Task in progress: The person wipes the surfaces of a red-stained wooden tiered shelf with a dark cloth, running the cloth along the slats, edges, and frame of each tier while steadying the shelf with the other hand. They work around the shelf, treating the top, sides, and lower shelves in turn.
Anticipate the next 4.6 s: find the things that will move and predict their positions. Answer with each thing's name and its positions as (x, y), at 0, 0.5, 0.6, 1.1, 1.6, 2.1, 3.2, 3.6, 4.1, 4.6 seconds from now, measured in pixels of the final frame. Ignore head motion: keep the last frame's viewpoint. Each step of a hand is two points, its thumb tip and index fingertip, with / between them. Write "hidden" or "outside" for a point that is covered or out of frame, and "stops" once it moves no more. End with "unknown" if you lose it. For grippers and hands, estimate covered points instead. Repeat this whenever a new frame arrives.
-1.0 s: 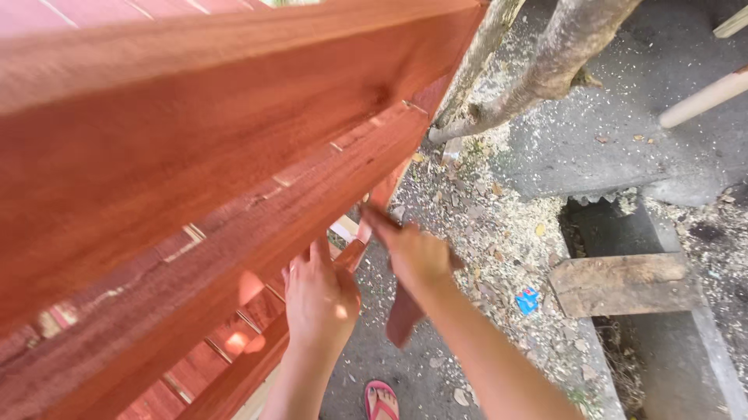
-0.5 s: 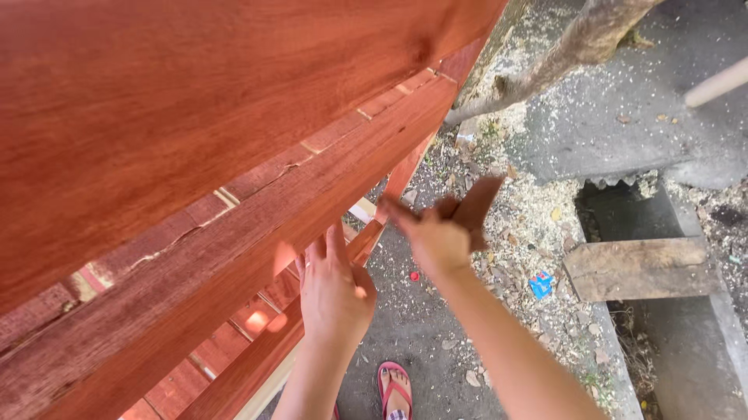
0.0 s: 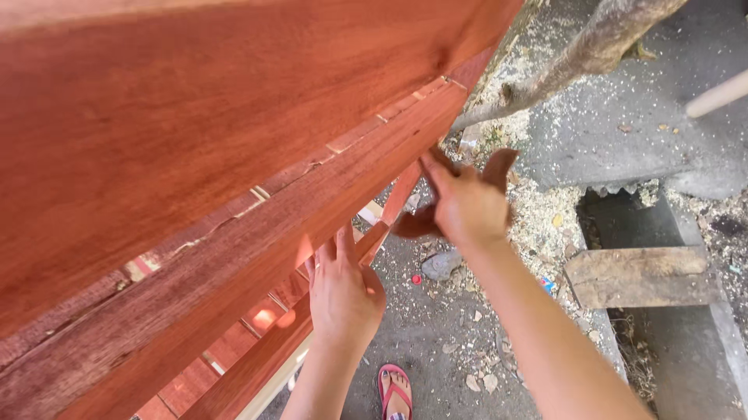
dark brown cloth: (491, 177) (417, 300) (452, 250) (457, 246) (535, 172) (437, 245) (490, 240) (442, 241) (422, 177) (412, 185)
left hand: (364, 274)/(339, 217) (347, 276)/(334, 237) (356, 279)/(337, 238) (356, 274)/(335, 226) (387, 267)/(368, 204) (383, 276)/(358, 213) (463, 289)/(442, 252) (428, 276)/(429, 220) (391, 237)/(389, 224) (368, 247)/(367, 242)
right hand: (438, 189)/(422, 154) (412, 250)/(384, 221) (407, 242)/(379, 217) (406, 253)/(381, 211) (473, 175)/(435, 145) (466, 179)/(430, 137) (523, 227)/(539, 189) (428, 291)/(441, 214) (420, 191)/(423, 145) (423, 202)/(407, 162)

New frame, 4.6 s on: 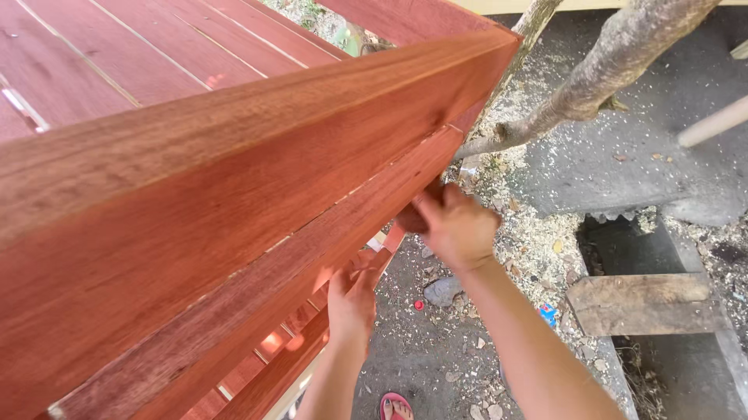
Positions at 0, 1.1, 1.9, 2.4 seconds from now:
dark brown cloth: (415, 215) (391, 257) (471, 412) outside
left hand: (373, 274)/(372, 268) (369, 271)/(367, 255) (407, 381)/(411, 352) (442, 418)/(450, 391)
right hand: (426, 230)/(411, 193) (385, 279)/(383, 244) (496, 391)/(474, 376) outside/(494, 415)

